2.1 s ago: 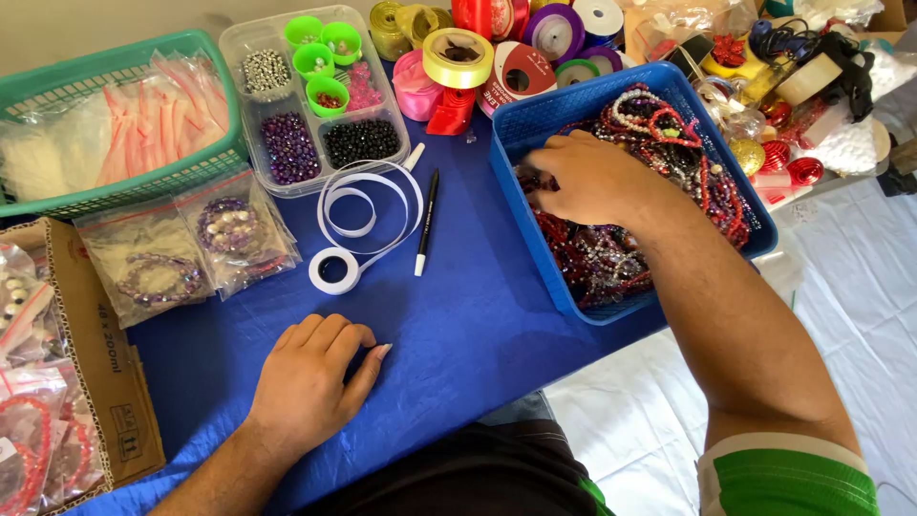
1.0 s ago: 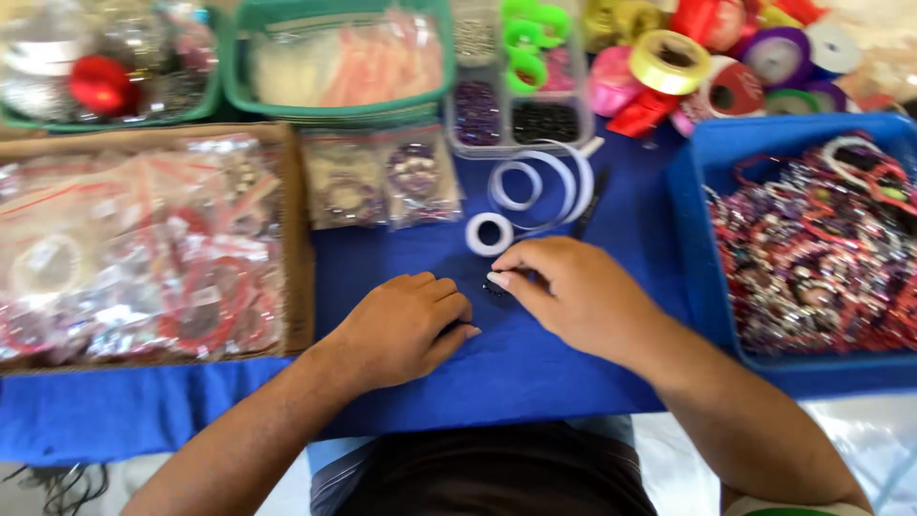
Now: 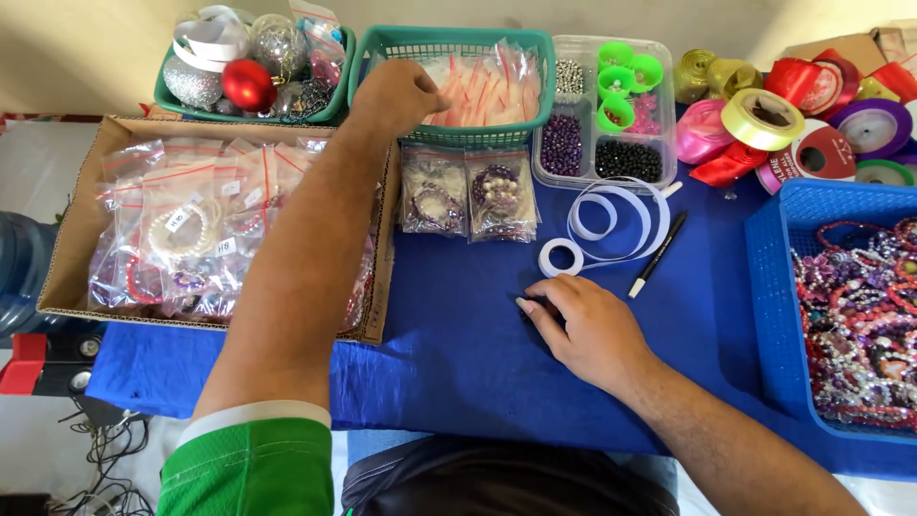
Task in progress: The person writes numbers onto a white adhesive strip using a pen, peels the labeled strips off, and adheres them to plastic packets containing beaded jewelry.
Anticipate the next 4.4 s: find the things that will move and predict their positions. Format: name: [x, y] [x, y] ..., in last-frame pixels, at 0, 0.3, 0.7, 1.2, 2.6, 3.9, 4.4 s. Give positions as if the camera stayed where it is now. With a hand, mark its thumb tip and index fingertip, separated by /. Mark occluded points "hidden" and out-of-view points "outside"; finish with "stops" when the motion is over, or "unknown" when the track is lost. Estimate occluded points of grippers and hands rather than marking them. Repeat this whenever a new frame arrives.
small clear zip bag: hidden [449, 63] [519, 316] [522, 325] [505, 332] [517, 323] [517, 320]
left hand: [445, 105]/[429, 101] [441, 44]/[435, 47] [524, 305]/[532, 245] [522, 293]/[521, 291] [525, 295]/[524, 300] [540, 345]/[517, 288] [540, 361]/[515, 284]
right hand: [525, 310]/[534, 299] [528, 303]/[532, 291] [555, 288]/[555, 258] [552, 288]/[542, 291] [537, 323]/[544, 303] [546, 321]/[551, 294] [545, 327]/[537, 323]

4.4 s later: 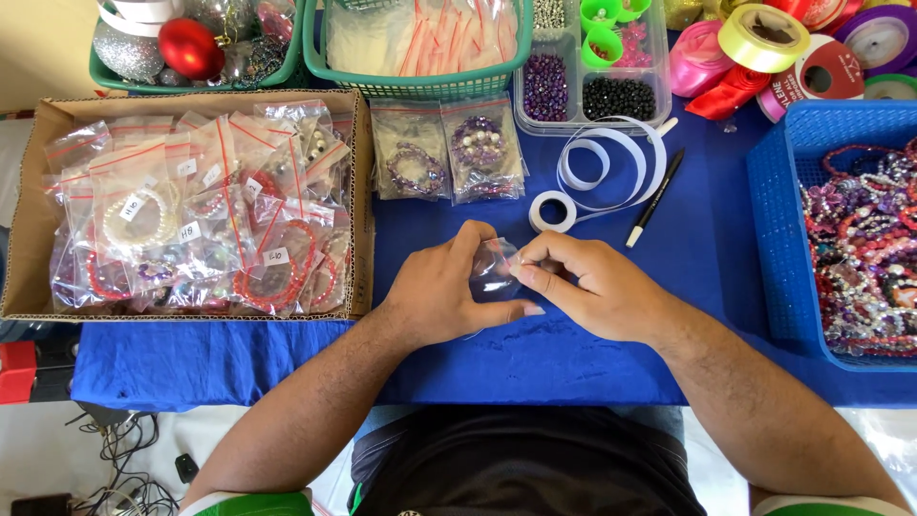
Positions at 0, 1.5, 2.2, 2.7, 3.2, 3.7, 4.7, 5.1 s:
small dark beaded ring: hidden hidden hidden hidden [545, 269] [546, 248] [508, 319] [518, 316]
small clear zip bag: [494, 275] [488, 295] [503, 276] [501, 285] [489, 285] [493, 287] [505, 283] [511, 280]
left hand: [524, 314]/[489, 238] [522, 320]/[489, 248] [521, 309]/[501, 236] [519, 289]/[502, 243] [519, 286]/[495, 233] [521, 299]/[499, 237] [492, 240]/[492, 242] [490, 240]/[488, 244]
right hand: [524, 278]/[516, 275] [534, 284]/[518, 293] [527, 268]/[538, 278] [550, 236]/[545, 256] [530, 294]/[530, 257] [555, 259]/[559, 240] [545, 245]/[535, 244] [547, 243]/[549, 243]

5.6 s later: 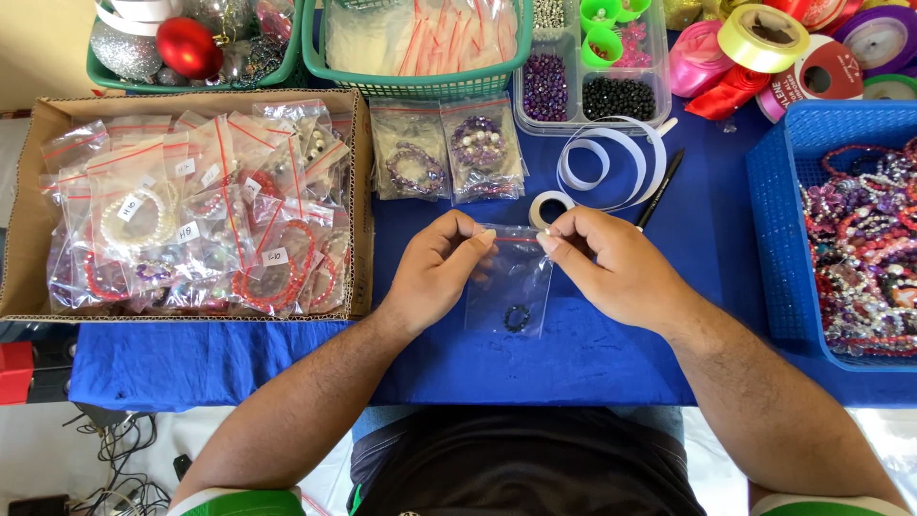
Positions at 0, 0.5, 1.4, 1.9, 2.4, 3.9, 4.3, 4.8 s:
small dark beaded ring: [516, 318] [500, 323] [507, 330] [523, 335] [503, 325] [424, 194] stops
small clear zip bag: [509, 282] [507, 289] [512, 300] [528, 301] [513, 294] [409, 156] stops
white adhesive tape roll: [552, 211] [552, 211] [552, 211] [552, 211] [552, 211] [543, 206] [534, 235] [517, 250]
black pen with white end: [658, 195] [658, 195] [658, 195] [658, 195] [658, 195] [662, 201] [670, 188] [553, 213]
left hand: [485, 237]/[485, 241] [496, 246]/[499, 247] [504, 254]/[506, 262] [503, 254]/[517, 258] [500, 251]/[506, 249] [534, 235]/[541, 214] [526, 266]/[531, 247] [516, 276]/[519, 252]
right hand: [547, 242]/[556, 245] [529, 261]/[538, 260] [529, 262]/[531, 259] [539, 261]/[545, 259] [532, 261]/[539, 259] [653, 191]/[662, 197] [665, 179]/[680, 165] [539, 279]/[536, 237]

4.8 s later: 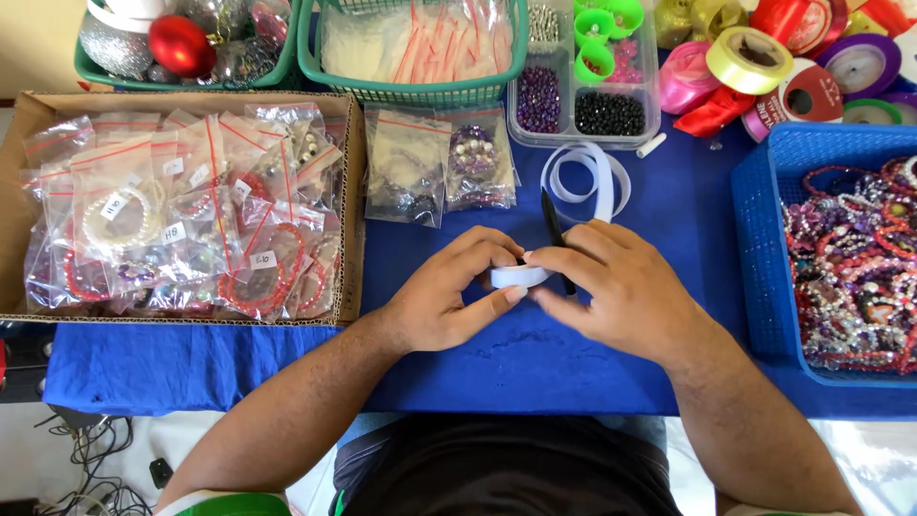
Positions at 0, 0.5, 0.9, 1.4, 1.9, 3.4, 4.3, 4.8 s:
black pen with white end: [556, 239] [573, 230] [579, 230] [630, 223] [630, 291] [617, 313] stops
left hand: [514, 298]/[517, 273] [508, 297]/[518, 255] [508, 293]/[517, 251] [511, 290]/[523, 258] [509, 288]/[515, 252] stops
right hand: [537, 301]/[536, 260] [552, 285]/[555, 253] [557, 286]/[563, 252] [590, 275]/[618, 219] [603, 275]/[570, 260] [553, 290]/[559, 282] [559, 286]/[565, 284] [563, 284]/[568, 280]

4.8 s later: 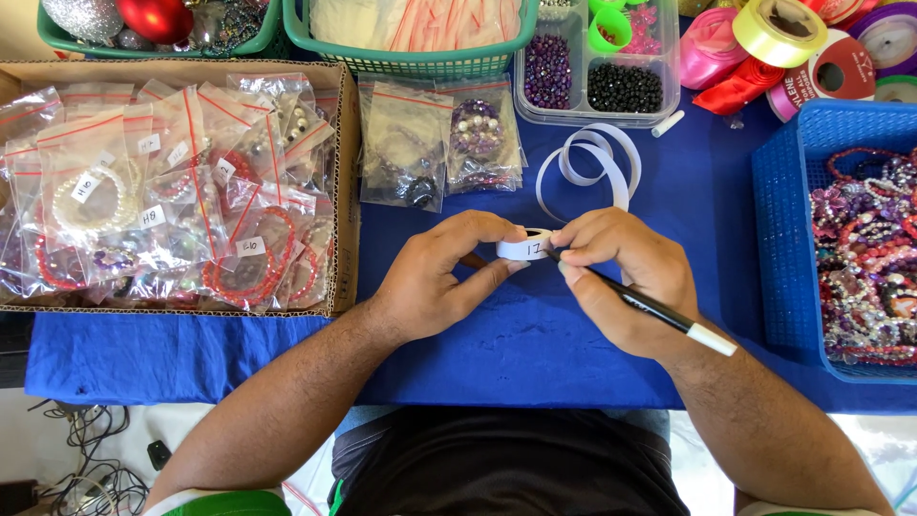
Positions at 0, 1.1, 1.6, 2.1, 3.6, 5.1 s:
white adhesive tape roll: [524, 245] [526, 238] [519, 234] [515, 235] [519, 230] [531, 222]
black pen with white end: [640, 302] [658, 179] stops
packet of purple and white bead bracelets: [481, 135] [481, 135] [481, 135] [481, 135] [481, 135] [459, 175]
small white label marked 12: [533, 248] [529, 243] [530, 236] [532, 229] [528, 229] [549, 233]
left hand: [509, 270]/[516, 235] [502, 262]/[511, 227] [508, 260]/[510, 229] [511, 261]/[510, 223] [506, 262]/[521, 227] [433, 167]/[427, 159]
right hand: [570, 268]/[575, 264] [526, 272]/[545, 213] [530, 261]/[541, 215] [528, 243]/[545, 217] [535, 260]/[537, 224] [550, 241]/[573, 221]

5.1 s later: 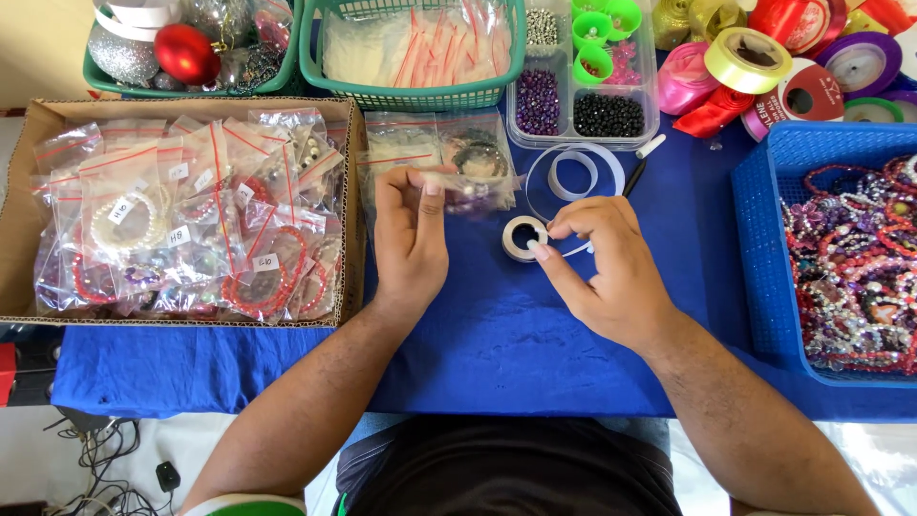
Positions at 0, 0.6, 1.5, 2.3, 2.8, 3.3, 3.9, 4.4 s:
white adhesive tape roll: [524, 238] [524, 238] [524, 238] [524, 238] [521, 255] [523, 273] stops
black pen with white end: [630, 185] [630, 185] [630, 185] [630, 185] [630, 185] [630, 185] [646, 223] [690, 278]
packet of purple and white bead bracelets: [456, 192] [516, 247] [476, 251] [300, 235] [181, 225] stops
small white label marked 12: [539, 244] [531, 259] [487, 249] [304, 239] [190, 232] stops
left hand: [433, 186]/[428, 179] [503, 239]/[498, 211] [473, 246]/[456, 195] [205, 222]/[160, 155] [508, 274]/[517, 228] [519, 295]/[515, 264] stops
right hand: [541, 252]/[561, 233] [544, 264]/[553, 259] [572, 238]/[586, 218] [527, 275]/[526, 247] [540, 273]/[532, 253] [579, 226]/[575, 226] [659, 192]/[666, 171] [684, 237]/[658, 242]

